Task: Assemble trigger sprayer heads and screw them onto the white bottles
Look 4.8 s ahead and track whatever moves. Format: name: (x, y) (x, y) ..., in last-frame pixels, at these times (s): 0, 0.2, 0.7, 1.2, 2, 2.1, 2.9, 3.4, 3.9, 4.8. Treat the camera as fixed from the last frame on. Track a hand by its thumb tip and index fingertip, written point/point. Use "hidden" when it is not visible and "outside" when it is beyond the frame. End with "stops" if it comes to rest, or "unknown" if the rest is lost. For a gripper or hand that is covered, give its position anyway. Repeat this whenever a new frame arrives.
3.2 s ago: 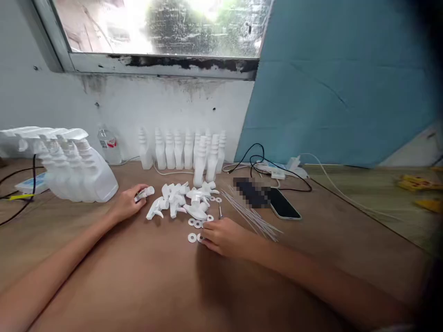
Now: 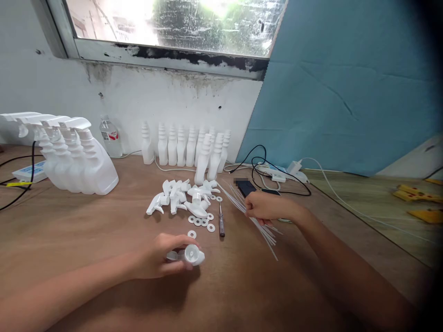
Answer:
white trigger sprayer head: (190, 256) (190, 256) (190, 256) (191, 256) (191, 256) (191, 255) (191, 254) (190, 255) (189, 256) (278, 154)
thin translucent dip tube: (248, 214) (245, 203) (225, 203) (228, 205) (228, 206) (227, 206) (209, 204) (223, 237) (193, 222) (227, 151)
left hand: (189, 267)/(197, 251) (189, 267)/(197, 251) (189, 268)/(196, 251) (190, 268)/(197, 252) (190, 268)/(197, 253) (190, 268)/(196, 252) (190, 267)/(195, 256) (190, 266)/(190, 260) (190, 261)/(192, 251) (199, 164)/(195, 160)
right hand: (250, 217)/(254, 217) (242, 206)/(248, 208) (209, 228)/(211, 233) (204, 235)/(202, 236) (202, 238)/(199, 239) (203, 237)/(199, 240) (194, 243)/(195, 249) (194, 246)/(197, 254) (192, 238)/(197, 241) (263, 172)/(274, 146)

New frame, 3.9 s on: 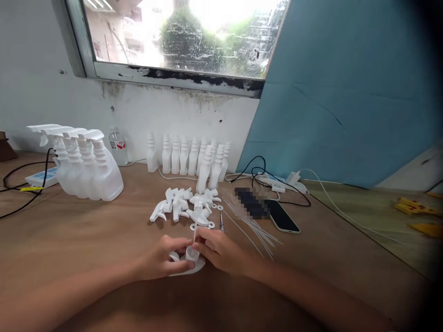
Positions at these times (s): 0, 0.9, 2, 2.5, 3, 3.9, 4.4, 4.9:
white trigger sprayer head: (191, 261) (271, 166) hidden hidden (335, 151) (229, 205) stops
white plastic bottle: (204, 172) (204, 172) (199, 182) (198, 205) (219, 259) (215, 260) (219, 259) (219, 259)
thin translucent dip tube: (196, 228) (227, 162) hidden hidden (281, 202) hidden hidden hidden
left hand: (192, 265)/(195, 256) (202, 173)/(198, 169) (208, 185)/(213, 172) (217, 208)/(223, 192) (245, 256)/(244, 234) (214, 281)/(211, 236) (218, 223)/(238, 196) (201, 201)/(224, 189)
right hand: (194, 243)/(199, 247) (259, 181)/(268, 159) unknown

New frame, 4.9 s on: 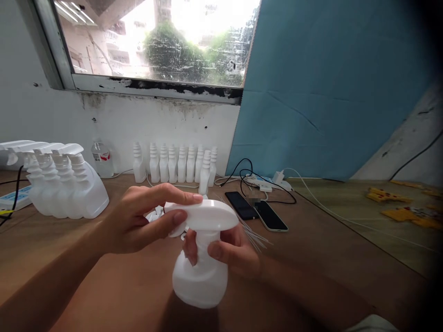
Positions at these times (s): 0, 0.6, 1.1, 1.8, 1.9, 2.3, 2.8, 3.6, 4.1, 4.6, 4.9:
white trigger sprayer head: (206, 218) (207, 219) (208, 219) (206, 222) (205, 221) (207, 225) (209, 225) (213, 219) (236, 211) (121, 161) (99, 152)
white plastic bottle: (201, 275) (197, 281) (198, 278) (192, 279) (191, 278) (194, 289) (194, 296) (201, 295) (207, 290) (124, 208) (107, 191)
left hand: (180, 215)/(200, 201) (184, 217)/(204, 205) (187, 215)/(205, 207) (186, 218)/(206, 209) (187, 216)/(206, 207) (188, 220)/(207, 211) (193, 218)/(208, 210) (140, 176)/(154, 172) (185, 307)/(197, 273) unknown
right hand: (209, 251)/(197, 239) (215, 244)/(201, 228) (196, 252)/(203, 226) (204, 246)/(198, 225) (215, 239)/(198, 239) (204, 251)/(201, 242) (206, 249)/(198, 244) (205, 236)/(188, 234) (233, 237)/(208, 238) (258, 167)/(249, 151) (257, 164)/(259, 151)

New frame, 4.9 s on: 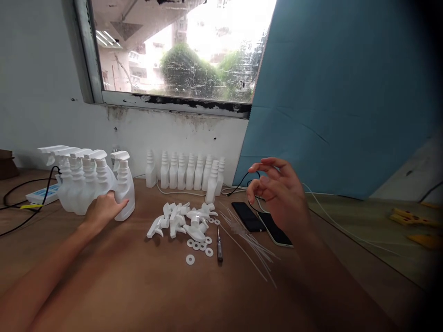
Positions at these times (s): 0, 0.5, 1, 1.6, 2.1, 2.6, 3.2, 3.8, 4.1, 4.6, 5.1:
white trigger sprayer head: (155, 227) (155, 227) (155, 227) (155, 227) (160, 223) (160, 225) (179, 251) (178, 260) (180, 266) (180, 264) (182, 268)
white ring gasket: (190, 259) (190, 259) (190, 259) (190, 259) (190, 259) (189, 260) (182, 243) (185, 253) (186, 260) stops
left hand: (128, 199)/(115, 202) (127, 200)/(109, 205) (126, 199)/(108, 206) (130, 195)/(110, 205) (161, 224)/(160, 216) (158, 231)/(168, 217) (173, 249)/(184, 235) (178, 257)/(183, 259) (182, 273)/(187, 268) stops
right hand: (261, 176)/(263, 165) (244, 182)/(246, 172) (249, 179)/(250, 170) (244, 182)/(246, 171) (212, 223)/(211, 225) (193, 263)/(190, 266) (189, 242)/(185, 244) (190, 262)/(187, 260) (191, 267)/(187, 265) (189, 269)/(186, 265) (193, 265)/(187, 262)

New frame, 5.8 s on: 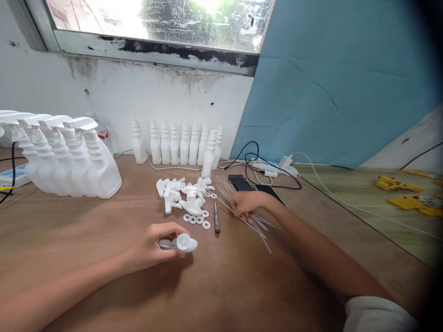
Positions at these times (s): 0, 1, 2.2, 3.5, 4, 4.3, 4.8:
white trigger sprayer head: (182, 243) (185, 249) (183, 248) outside (393, 108) (331, 120) (247, 136)
white plastic bottle: (209, 156) (209, 156) (209, 156) (197, 147) (180, 185) (184, 197) (197, 234)
thin translucent dip tube: (244, 214) (211, 192) (188, 194) (321, 109) (290, 133) (269, 150) (227, 183)
left hand: (184, 254)/(187, 237) (184, 258)/(191, 243) (186, 249)/(184, 236) (206, 148)/(208, 131) (191, 190)/(194, 170) (194, 202)/(201, 181) (211, 233)/(217, 203)
right hand: (235, 219)/(241, 217) (201, 212)/(201, 216) (191, 235)/(192, 230) outside unknown

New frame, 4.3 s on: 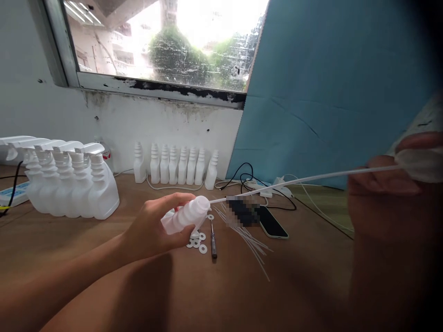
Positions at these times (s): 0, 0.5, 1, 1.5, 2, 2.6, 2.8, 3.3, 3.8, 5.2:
white trigger sprayer head: (291, 162) (232, 171) (201, 196) (195, 196) (202, 199) (200, 205) (201, 205) (201, 207) (202, 208) (196, 208)
white plastic bottle: (181, 219) (193, 258) (191, 261) (191, 261) (190, 260) (189, 266) (190, 267) stops
thin translucent dip tube: (251, 181) (217, 209) hidden hidden hidden hidden hidden hidden hidden hidden
left hand: (191, 225)/(197, 204) (205, 256)/(211, 226) (200, 253)/(202, 229) (169, 202)/(185, 189) (196, 201)/(200, 195) (198, 206)/(186, 207) (196, 206)/(184, 208) (197, 208)/(184, 213) (198, 209)/(184, 213) (166, 171)/(177, 178)

